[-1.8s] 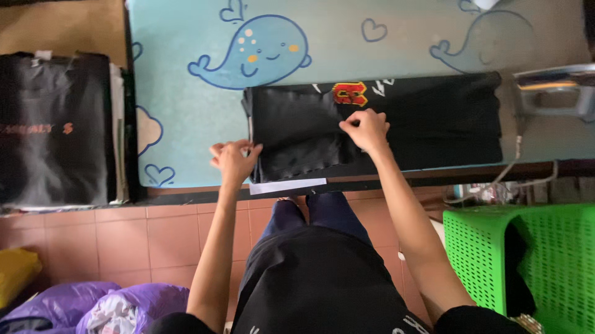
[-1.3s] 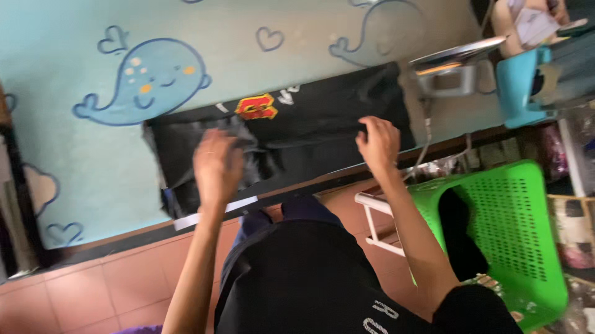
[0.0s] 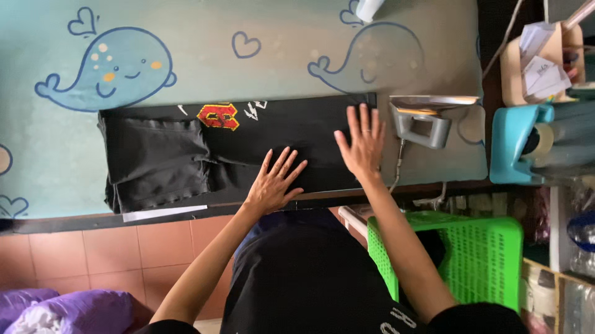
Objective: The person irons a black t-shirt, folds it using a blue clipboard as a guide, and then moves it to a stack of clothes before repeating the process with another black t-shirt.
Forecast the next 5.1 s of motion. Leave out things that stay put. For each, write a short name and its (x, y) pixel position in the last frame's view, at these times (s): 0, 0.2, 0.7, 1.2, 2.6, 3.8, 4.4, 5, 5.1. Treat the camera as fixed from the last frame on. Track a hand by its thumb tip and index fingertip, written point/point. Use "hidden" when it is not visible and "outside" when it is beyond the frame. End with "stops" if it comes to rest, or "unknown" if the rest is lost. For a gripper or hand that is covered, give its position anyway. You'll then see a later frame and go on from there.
black AC/DC t-shirt: (242, 153) (244, 151) (245, 150) (243, 151) (300, 145) (211, 154) (174, 157) (186, 155) (184, 156)
blue clipboard: hidden hidden hidden (122, 146) (197, 149) (156, 158) (128, 157) (110, 156) (102, 153)
left hand: (306, 191)/(308, 162) (299, 187)/(297, 160) (125, 156)/(124, 156) (114, 156)/(111, 162) (125, 161)/(124, 161) (127, 162)/(126, 158) (118, 165)/(119, 157) (75, 163)/(79, 157) (46, 161)/(54, 157)
right hand: (336, 131)/(350, 107) (338, 133)/(357, 112) (231, 151)/(224, 128) (235, 149)/(225, 126) (246, 144)/(269, 131) (151, 148)/(152, 134) (197, 157)/(190, 148) (209, 172)/(207, 144) (207, 174)/(206, 145)

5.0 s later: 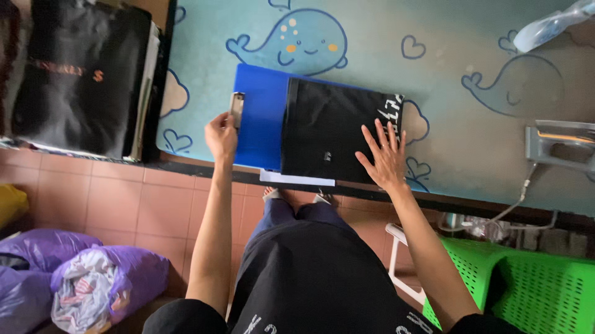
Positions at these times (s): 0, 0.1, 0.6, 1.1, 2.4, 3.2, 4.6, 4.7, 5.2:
black AC/DC t-shirt: (341, 132) (340, 132) (338, 137) (338, 137) (338, 135) (347, 19) (316, 115) stops
blue clipboard: (262, 119) (257, 114) (231, 9) outside hidden outside stops
left hand: (230, 118)/(232, 114) (209, 110)/(213, 108) (143, 27)/(146, 11) outside (300, 107)/(292, 75) (273, 27)/(281, 15) (276, 124)/(263, 126) (278, 89)/(262, 93) (275, 131)/(269, 140)
right hand: (355, 152)/(361, 127) (354, 153)/(362, 127) (368, 80)/(386, 59) (460, 3)/outside (385, 111)/(408, 107) (411, 95)/(399, 76) (363, 69)/(378, 66) (346, 60)/(361, 59) (283, 54)/(287, 36)

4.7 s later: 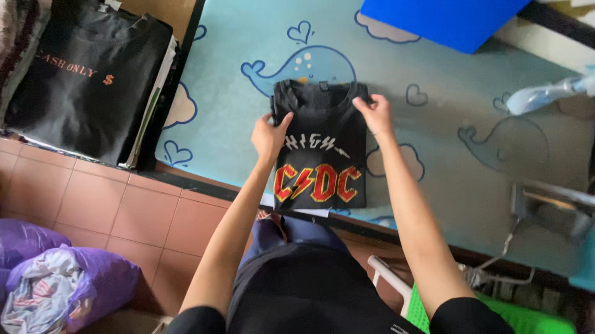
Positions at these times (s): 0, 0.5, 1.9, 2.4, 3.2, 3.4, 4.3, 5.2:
black AC/DC t-shirt: (320, 145) (319, 144) (278, 143) (36, 69) (24, 69) (38, 61) (42, 62) (133, 113)
left hand: (288, 116)/(271, 118) (280, 157)/(272, 164) (267, 188)/(251, 177) (54, 136)/(45, 122) (95, 94)/(59, 71) (113, 99)/(67, 76) (139, 152)/(131, 117) (240, 238)/(237, 232)
right hand: (355, 98)/(369, 99) (298, 85)/(304, 70) (291, 101)/(290, 91) (103, 9)/outside (50, 68)/(44, 44) (64, 74)/(50, 50) (92, 52)/(79, 33) (303, 295)/(306, 297)

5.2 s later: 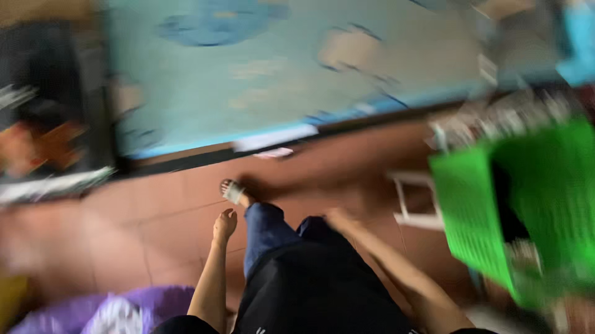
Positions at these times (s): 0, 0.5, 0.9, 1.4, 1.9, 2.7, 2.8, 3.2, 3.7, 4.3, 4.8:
black t-shirt with gothic lettering: hidden (380, 115) (380, 115) (380, 115) (446, 92) (519, 139) (486, 126) (346, 72) (322, 81) (325, 67) (319, 95)
left hand: (239, 207)/(235, 205) (286, 217)/(282, 210) (334, 192)/(329, 192) (391, 162)/(387, 151) (448, 110)/(425, 124) (506, 110)/(494, 125) (434, 90)/(424, 109) (266, 45)/(257, 43) (361, 103)/(337, 114) (284, 114)/(283, 115) (260, 101)/(244, 95)
right hand: (319, 219)/(323, 221) (367, 216)/(366, 213) (378, 174)/(377, 169) (401, 123)/(401, 103) (449, 105)/(452, 108) (503, 134)/(508, 109) (517, 107)/(520, 86) outside (344, 31)/(327, 14) outside outside

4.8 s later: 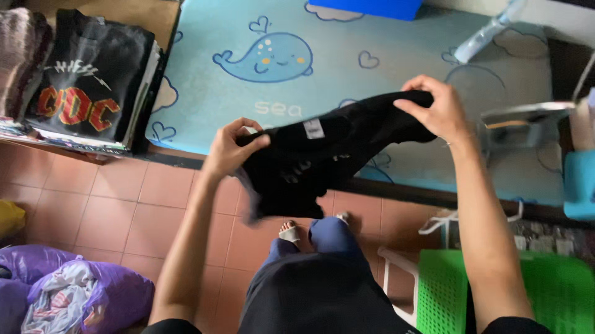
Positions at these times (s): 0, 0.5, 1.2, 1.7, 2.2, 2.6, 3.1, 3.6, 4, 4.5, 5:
black t-shirt with gothic lettering: (316, 156) (366, 221) (371, 274) (360, 272) (365, 211) (285, 113) (259, 85) (264, 86) (273, 99) (264, 100) (265, 101)
left hand: (269, 142)/(260, 132) (274, 200)/(272, 183) (269, 231)/(275, 230) (260, 253)/(266, 241) (255, 202)/(245, 206) (170, 78)/(161, 95) (143, 50)/(132, 48) (223, 153)/(196, 160) (259, 188)/(255, 195) (236, 209)/(231, 213) (240, 225)/(238, 222)
right hand: (397, 102)/(403, 89) (450, 179)/(454, 177) (471, 240)/(474, 237) (465, 243)/(467, 240) (446, 157)/(473, 137) (318, 31)/outside (264, 4)/outside (375, 113)/(369, 93) (375, 112)/(371, 107) (394, 99)/(382, 94) (392, 103)/(387, 104)

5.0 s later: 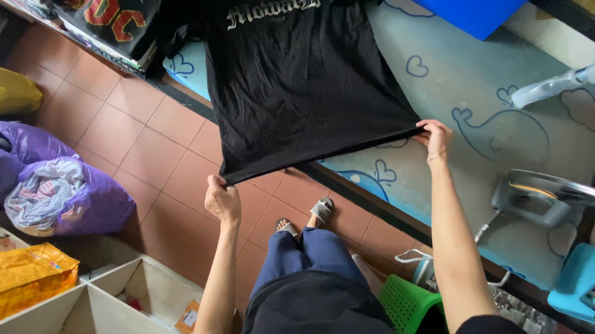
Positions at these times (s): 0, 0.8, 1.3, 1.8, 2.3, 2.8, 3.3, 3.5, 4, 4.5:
black t-shirt with gothic lettering: (293, 74) (338, 84) (361, 93) (359, 94) (359, 110) (358, 111) (365, 86) (372, 79) (364, 93) (369, 86)
left hand: (224, 188)/(223, 185) (353, 210)/(348, 211) (382, 139)/(378, 130) (256, 92)/(241, 102) (227, 99)/(224, 88) (335, 5)/outside outside (336, 10)/outside (339, 13)/outside (291, 56)/(286, 31)
right hand: (424, 125)/(419, 123) (501, 78)/(494, 75) (474, 66)/(480, 56) (426, 174)/(432, 188) (430, 221)/(444, 228) (478, 88)/(500, 68) (491, 56)/(497, 53) (473, 34)/(477, 27) (478, 74)/(498, 67) (427, 105)/(448, 95)

